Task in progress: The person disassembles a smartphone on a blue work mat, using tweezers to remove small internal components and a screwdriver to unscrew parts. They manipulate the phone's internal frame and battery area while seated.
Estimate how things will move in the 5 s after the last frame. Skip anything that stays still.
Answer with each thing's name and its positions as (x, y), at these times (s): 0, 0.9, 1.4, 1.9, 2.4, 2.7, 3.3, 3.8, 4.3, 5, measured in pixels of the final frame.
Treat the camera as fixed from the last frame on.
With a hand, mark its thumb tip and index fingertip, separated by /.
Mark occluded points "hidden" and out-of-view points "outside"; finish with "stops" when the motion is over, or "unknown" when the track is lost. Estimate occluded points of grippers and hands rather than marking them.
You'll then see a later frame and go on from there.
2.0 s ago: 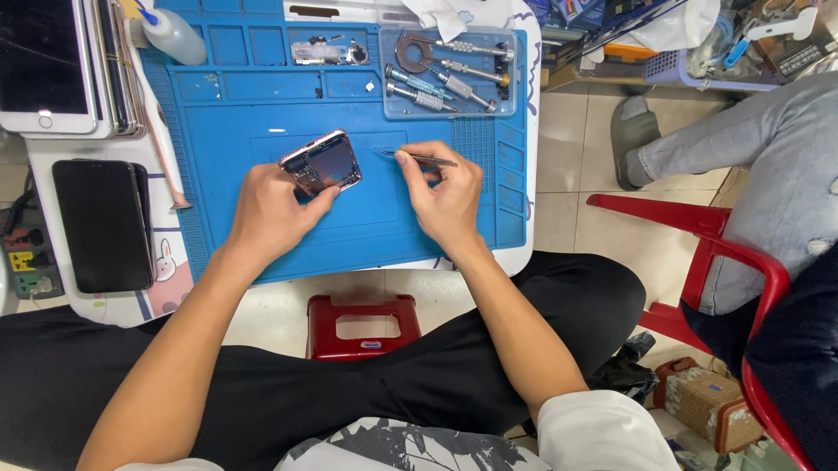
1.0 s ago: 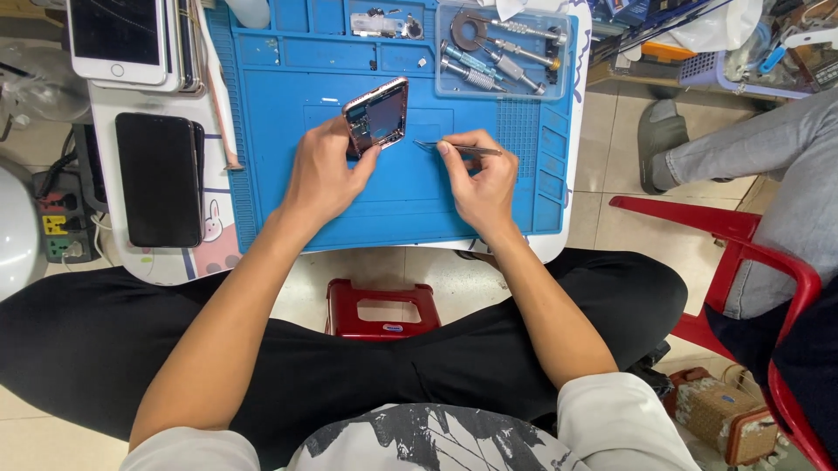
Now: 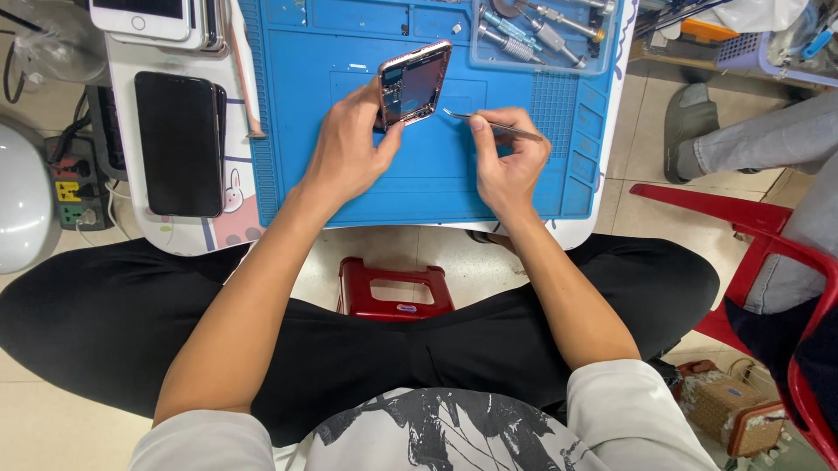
metal tweezers: (495, 126) (465, 134) (465, 136) (461, 139) (460, 139) (460, 138) (460, 139) (469, 142) (512, 127) (508, 122)
right hand: (477, 117)/(477, 118) (448, 125)/(447, 126) (448, 126)/(447, 127) (446, 128)/(446, 127) (445, 128)/(445, 129) (446, 129)/(445, 129) (445, 129)/(445, 129) (454, 132)/(453, 132) (499, 146)/(503, 119) (568, 50)/(575, 44)

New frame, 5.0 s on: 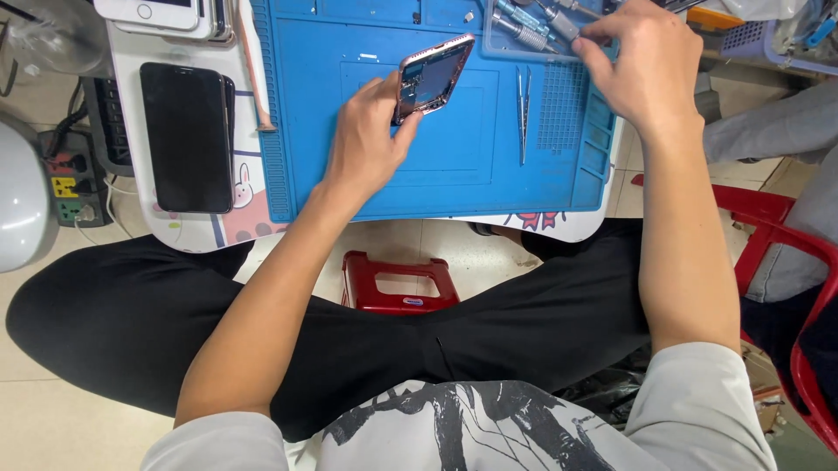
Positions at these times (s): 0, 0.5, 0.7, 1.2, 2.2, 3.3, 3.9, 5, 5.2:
silver precision screwdriver: (563, 25) (610, 10) (513, 81) (476, 90) (463, 92) stops
left hand: (416, 113)/(416, 70) (417, 114)/(419, 66) (416, 113)/(418, 70) (417, 115)/(416, 71) (417, 115)/(412, 93) stops
right hand: (581, 40)/(589, 35) outside/(617, 13) (524, 60)/(524, 65) (465, 94)/(467, 94) (449, 91)/(455, 91) stops

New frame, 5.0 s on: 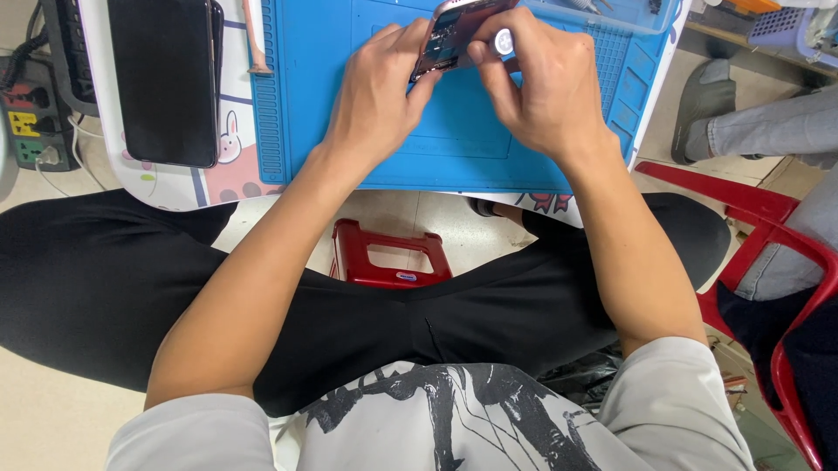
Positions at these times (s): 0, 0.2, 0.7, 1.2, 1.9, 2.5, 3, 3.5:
opened smartphone frame: (458, 33) (459, 34) (454, 35) (452, 35) (448, 36) (445, 38) (438, 39) (439, 42)
left hand: (438, 71)/(438, 40) (439, 71)/(439, 38) (439, 72)/(441, 33) (439, 71)/(438, 39) (440, 70)/(441, 23) (439, 71)/(444, 22) (441, 72)/(430, 38) (439, 73)/(423, 40)
right hand: (482, 43)/(487, 40) (481, 44)/(485, 42) (482, 43)/(490, 44) (481, 44)/(490, 44) (479, 42)/(484, 46) (477, 32)/(490, 33) (469, 24)/(486, 28) (479, 22)/(487, 26)

